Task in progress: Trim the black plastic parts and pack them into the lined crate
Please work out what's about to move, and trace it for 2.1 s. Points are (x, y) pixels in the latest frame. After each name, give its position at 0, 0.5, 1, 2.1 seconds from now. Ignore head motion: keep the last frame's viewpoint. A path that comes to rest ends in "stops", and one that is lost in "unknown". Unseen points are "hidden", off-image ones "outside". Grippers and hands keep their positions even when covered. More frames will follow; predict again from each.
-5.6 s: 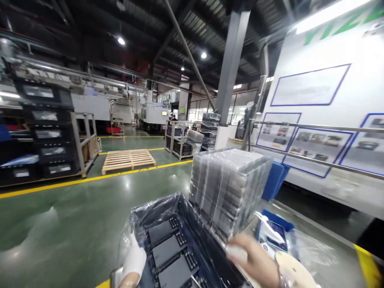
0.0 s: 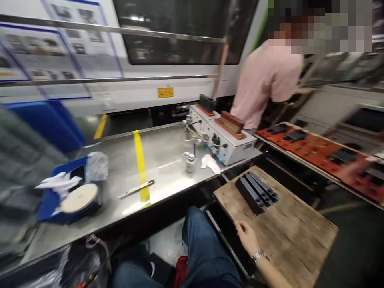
black plastic part: (248, 196) (227, 208) (198, 225) outside
silver utility knife: (137, 190) (137, 190) (137, 190) (169, 209)

